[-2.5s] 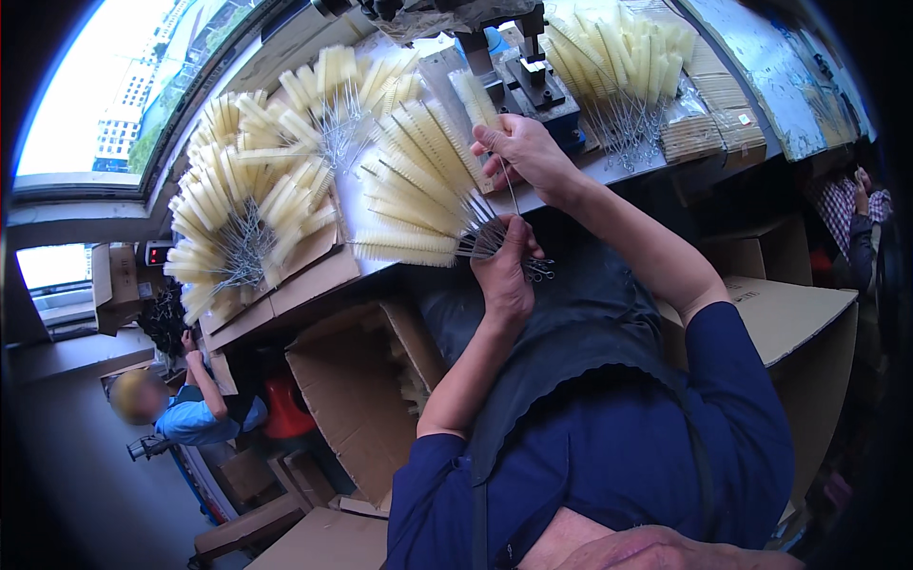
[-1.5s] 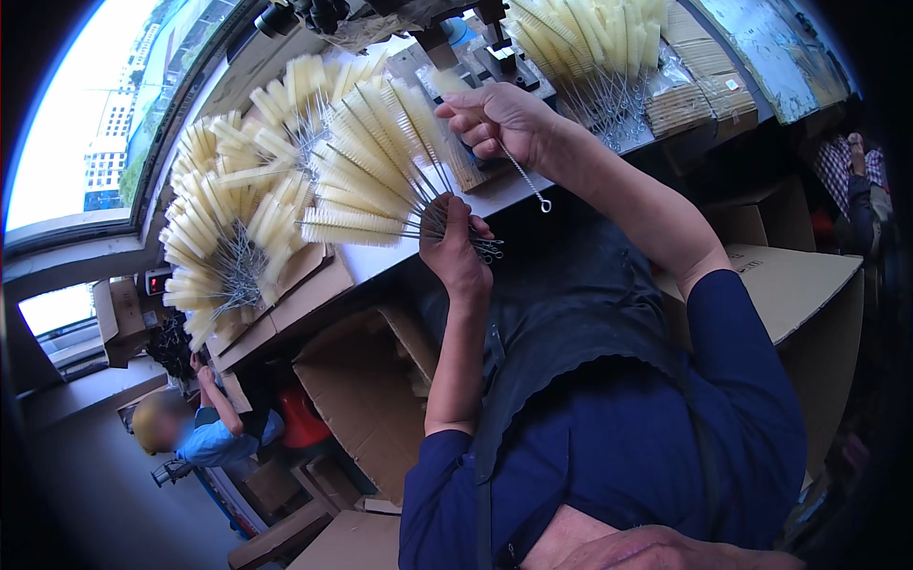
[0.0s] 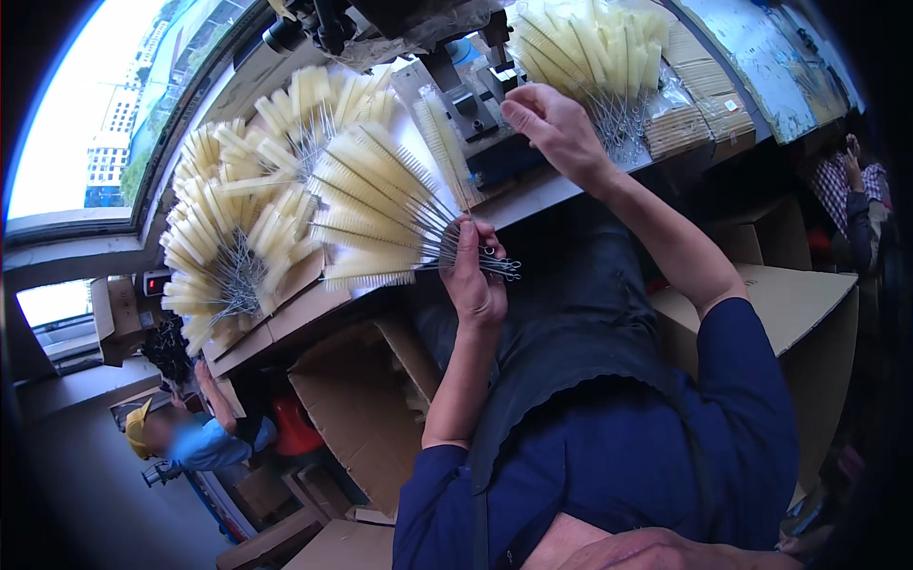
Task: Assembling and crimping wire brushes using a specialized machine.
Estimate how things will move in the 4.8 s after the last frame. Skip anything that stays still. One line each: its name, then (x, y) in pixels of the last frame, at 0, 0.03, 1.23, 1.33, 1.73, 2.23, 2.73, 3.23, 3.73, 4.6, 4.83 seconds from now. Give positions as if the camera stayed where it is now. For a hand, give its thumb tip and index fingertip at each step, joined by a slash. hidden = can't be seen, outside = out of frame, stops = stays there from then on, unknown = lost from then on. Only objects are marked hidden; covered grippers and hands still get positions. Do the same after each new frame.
fanned bunch of cream wire brushes: (395, 218) (400, 214) (371, 219) (370, 219) (363, 221) (373, 213) (366, 220) (368, 221) (394, 215) (362, 259) (367, 248)
cream wire brush: (451, 164) (459, 161) (458, 95) (459, 85) (506, 162) (548, 140) (570, 136) (570, 132) hidden hidden hidden
cream wire brush: hidden hidden hidden hidden hidden hidden hidden hidden (459, 159) (505, 159) (456, 97)
left hand: (465, 226)/(468, 219) (472, 228)/(475, 221) (436, 229)/(450, 227) (433, 231)/(446, 228) (430, 231)/(431, 228) (441, 224)/(438, 221) (439, 228)/(432, 222) (437, 227)/(431, 220) (481, 224)/(472, 218) (416, 256)/(429, 239) (425, 251)/(440, 234)
right hand: (511, 104)/(518, 97) (491, 129)/(495, 123) (484, 82)/(456, 126) (479, 81)/(448, 125) (489, 125)/(478, 154) (529, 94)/(524, 120) (546, 96)/(543, 122) (551, 99)/(549, 123) (517, 106)/(522, 93) (468, 98)/(459, 129) (474, 77)/(453, 118)

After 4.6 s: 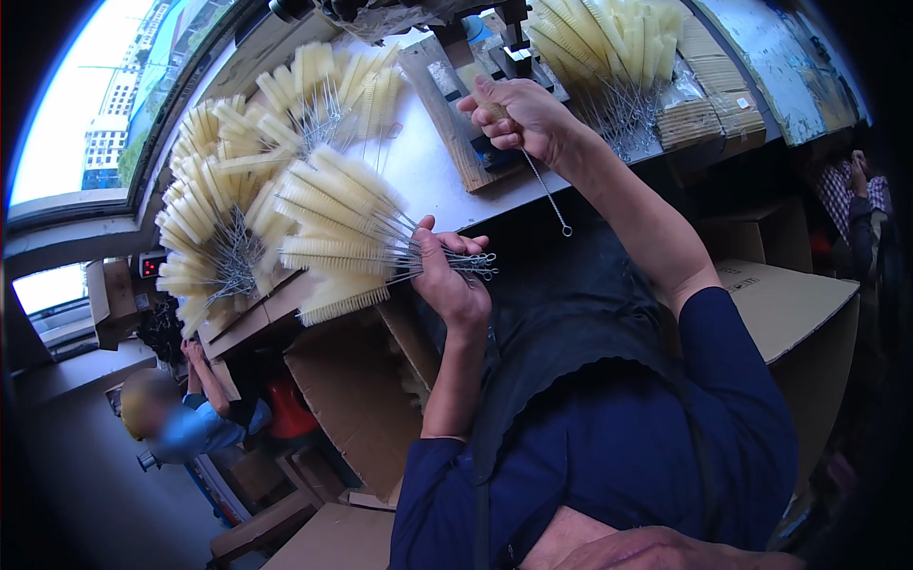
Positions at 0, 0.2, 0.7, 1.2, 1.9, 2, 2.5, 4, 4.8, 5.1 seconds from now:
fanned bunch of cream wire brushes: (364, 239) (369, 228) (359, 229) (378, 199) (384, 199) (382, 207) (409, 195) (371, 230) (378, 212) (397, 212)
cream wire brush: (514, 141) (466, 76) (466, 151) (556, 127) (574, 120) (590, 103) hidden hidden hidden hidden
cream wire brush: hidden hidden hidden hidden hidden hidden (471, 142) (541, 136) (582, 105) hidden
left hand: (419, 237)/(433, 220) (429, 232)/(445, 215) (415, 231)/(428, 215) (435, 212)/(447, 206) (448, 209)/(450, 209) (447, 214)/(448, 209) (507, 212)/(493, 202) (445, 224)/(437, 219) (451, 214)/(444, 207) (475, 211)/(465, 205)
right hand: (478, 78)/(467, 109) (485, 57)/(462, 98) (445, 99)/(432, 123) (533, 71)/(532, 100) (546, 62)/(541, 92) (569, 49)/(552, 80) (471, 149)/(483, 122) (522, 97)/(514, 124) (550, 63)/(548, 86) (575, 29)/(591, 19)

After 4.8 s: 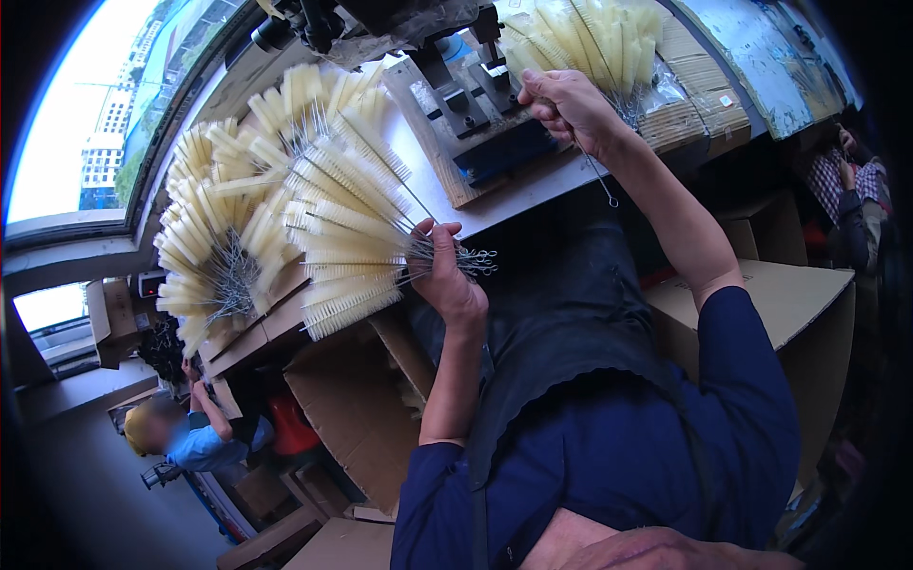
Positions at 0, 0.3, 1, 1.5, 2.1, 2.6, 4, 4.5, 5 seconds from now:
fanned bunch of cream wire brushes: (367, 232) (384, 231) (386, 235) (379, 234) (371, 232) (376, 224) (416, 224) (414, 231) (361, 230)
cream wire brush: hidden (425, 164) (495, 155) (462, 130) (532, 143) (541, 135) hidden hidden hidden
cream wire brush: hidden hidden hidden hidden hidden hidden (487, 183) (494, 180) (523, 158)
left hand: (436, 231)/(430, 224) (460, 228)/(450, 221) (457, 239)/(454, 233) (445, 237)/(444, 230) (428, 234)/(429, 219) (430, 228)/(430, 211) (492, 241)/(493, 235) (488, 239)/(497, 242) (407, 242)/(419, 234)
right hand: (527, 77)/(526, 99) (549, 41)/(566, 29) (468, 120)/(469, 140) (473, 73)/(447, 132) (515, 102)/(508, 136) (510, 85)/(511, 115) (463, 128)/(458, 137) (483, 143)/(469, 162) (519, 102)/(499, 120)

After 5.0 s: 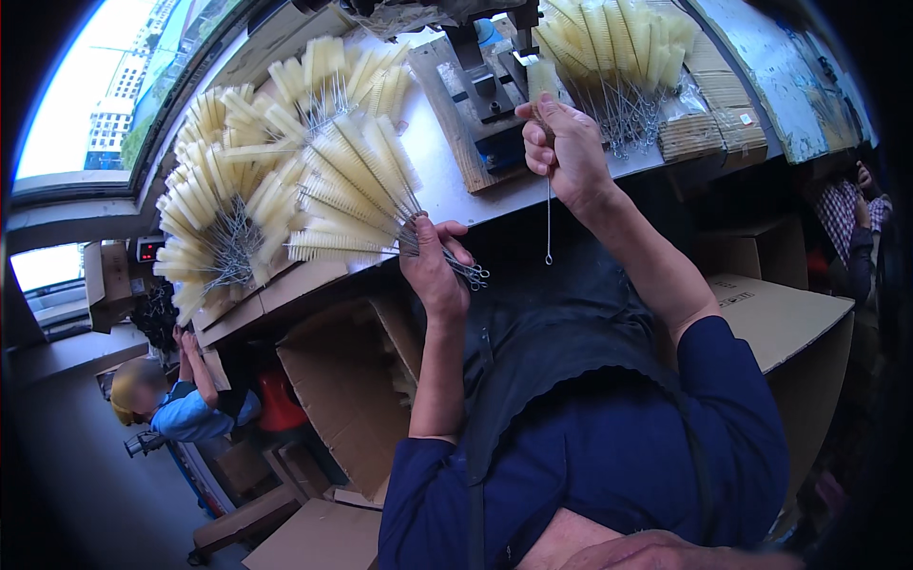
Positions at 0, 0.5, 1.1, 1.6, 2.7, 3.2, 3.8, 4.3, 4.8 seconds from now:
fanned bunch of cream wire brushes: (374, 204) (400, 187) (384, 196) (387, 199) (433, 198) (347, 261) (365, 221) (375, 216) (352, 247)
cream wire brush: (546, 148) (516, 142) (494, 144) (562, 130) hidden hidden hidden hidden hidden
cream wire brush: hidden hidden hidden (457, 145) (501, 147) (509, 143) (426, 113) (423, 130) (399, 183)
left hand: (420, 221)/(432, 214) (460, 214)/(458, 215) (449, 214)/(449, 215) (464, 210)/(454, 207) (509, 214)/(499, 209) (417, 244)/(410, 230) (429, 220)/(435, 212) (433, 222)/(438, 218) (396, 237)/(405, 233)
right hand: (549, 92)/(526, 108) (495, 89)/(481, 112) (466, 103)/(456, 121) (543, 84)/(534, 107) (483, 119)/(475, 141) (486, 93)/(473, 120) (454, 96)/(448, 116) (439, 137)/(429, 148) (402, 161)/(407, 149)

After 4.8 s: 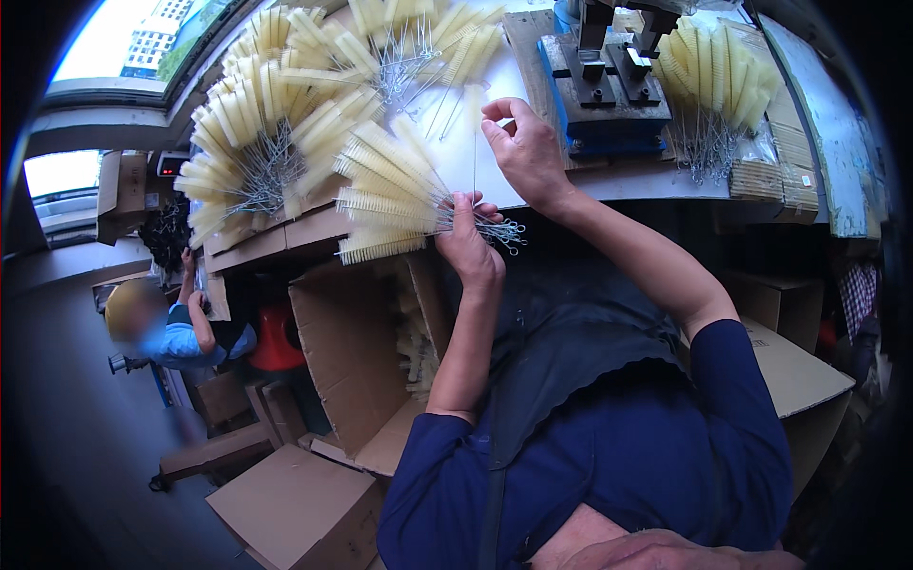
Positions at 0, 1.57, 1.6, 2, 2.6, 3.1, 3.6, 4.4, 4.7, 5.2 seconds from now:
fanned bunch of cream wire brushes: (407, 197) (458, 154) (459, 153) (460, 149) (496, 152) (463, 178) (470, 167) (452, 160) (467, 154) (462, 156)
cream wire brush: (475, 142) (670, 137) (672, 136) (688, 146) hidden hidden hidden hidden hidden hidden
cream wire brush: hidden hidden hidden hidden (563, 120) (619, 142) (614, 130) (615, 154) (653, 142) (657, 144)
left hand: (458, 197)/(466, 195) (506, 173)/(515, 172) (504, 172)/(515, 170) (506, 174)/(515, 161) (572, 194)/(563, 190) (518, 197)/(526, 192) (525, 185)/(533, 182) (502, 180)/(509, 172) (511, 178)/(524, 162) (516, 174)/(520, 167)
right hand: (488, 121)/(493, 110) (658, 107)/(658, 105) (657, 104)/(658, 103) (680, 123)/(680, 121) (592, 139)/(608, 115) (621, 108)/(603, 137) (610, 89)/(592, 115) (608, 105)/(599, 119) (650, 95)/(643, 112) (645, 85)/(641, 102)

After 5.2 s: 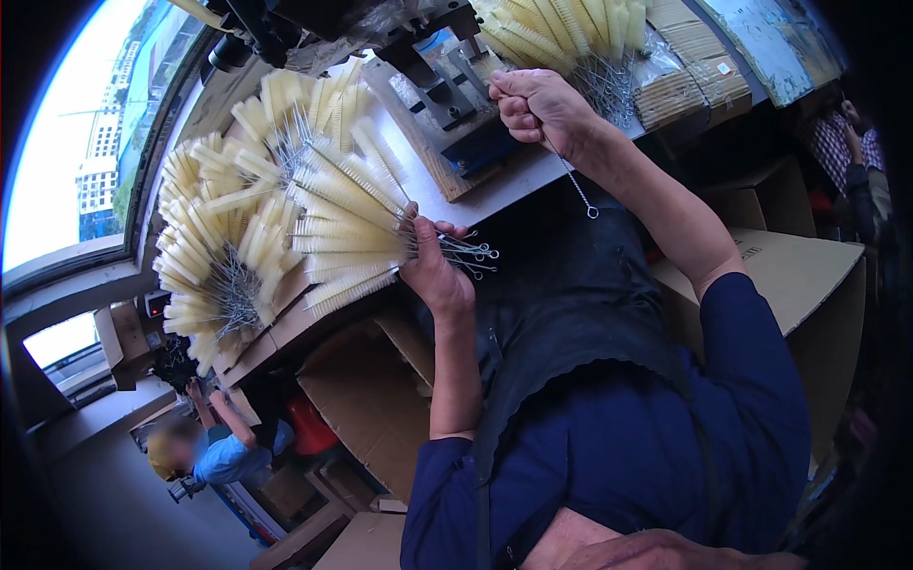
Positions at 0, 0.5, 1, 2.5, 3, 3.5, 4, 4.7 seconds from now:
fanned bunch of cream wire brushes: (365, 228) (362, 233) (352, 251) (375, 267) (373, 254) (368, 255) (385, 264) (401, 244)
cream wire brush: hidden hidden hidden (483, 145) (430, 82) (379, 136) (460, 95) (549, 244)
left hand: (417, 221)/(421, 212) (421, 226)/(424, 224) (412, 232)/(417, 232) (428, 246)/(432, 239) (428, 236)/(433, 229) (421, 237)/(421, 230) (440, 247)/(437, 242) (449, 232)/(448, 227)
right hand: (497, 74)/(500, 94) (509, 71)/(509, 88) (513, 68)/(513, 91) (457, 99)/(451, 131) (452, 63)/(433, 113) (426, 111)/(419, 129) (435, 107)/(415, 127) (515, 188)/(521, 170)

